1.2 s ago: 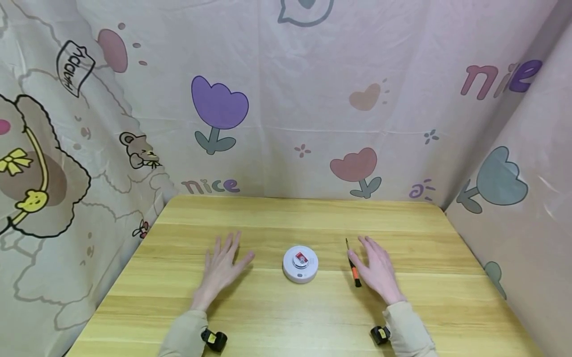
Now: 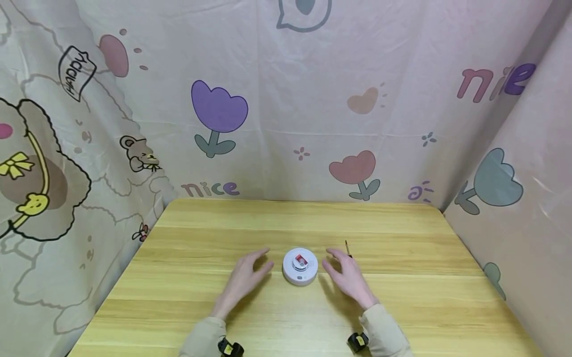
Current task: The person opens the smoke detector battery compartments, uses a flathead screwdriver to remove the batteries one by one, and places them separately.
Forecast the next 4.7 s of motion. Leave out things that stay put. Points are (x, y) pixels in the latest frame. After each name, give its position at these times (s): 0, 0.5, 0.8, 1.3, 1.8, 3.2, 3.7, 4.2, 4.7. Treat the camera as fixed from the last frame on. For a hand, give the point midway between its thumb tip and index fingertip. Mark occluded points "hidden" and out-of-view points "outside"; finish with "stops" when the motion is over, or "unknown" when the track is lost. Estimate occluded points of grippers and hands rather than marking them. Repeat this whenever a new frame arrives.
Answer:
left hand: (264, 258) (272, 267) (276, 268) (279, 269) (283, 270) (286, 272) (286, 273) (286, 273) (285, 269)
right hand: (320, 258) (317, 265) (316, 266) (311, 270) (308, 270) stops

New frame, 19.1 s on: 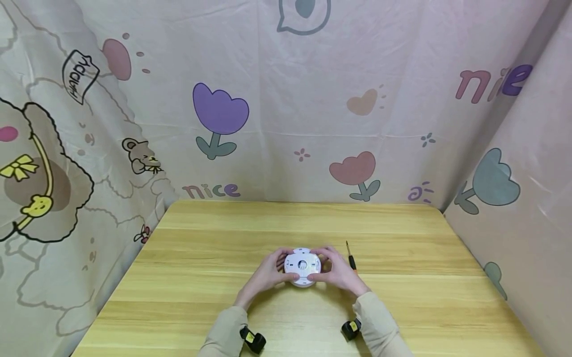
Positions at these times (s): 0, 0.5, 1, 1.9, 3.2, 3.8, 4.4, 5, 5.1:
white oblong mounting plate: (303, 265) (303, 265) (304, 264) (316, 258) (353, 242) (368, 240) (378, 242) stops
right hand: (303, 269) (303, 270) (304, 269) (318, 264) (355, 250) (371, 246) (380, 247) (382, 250) (381, 251)

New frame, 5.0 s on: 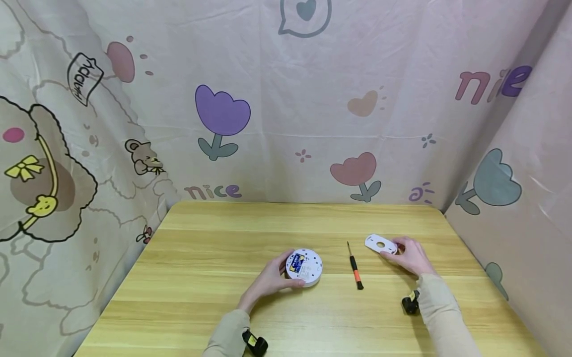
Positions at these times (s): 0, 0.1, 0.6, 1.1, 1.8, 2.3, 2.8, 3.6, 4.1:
black and orange screwdriver: (354, 266) (354, 266) (354, 266) (354, 266) (354, 266) (354, 266) (353, 266) (346, 259) (341, 255)
right hand: (383, 250) (382, 251) (383, 254) (382, 249) (366, 259) (355, 271) (352, 276) (349, 270) (345, 263)

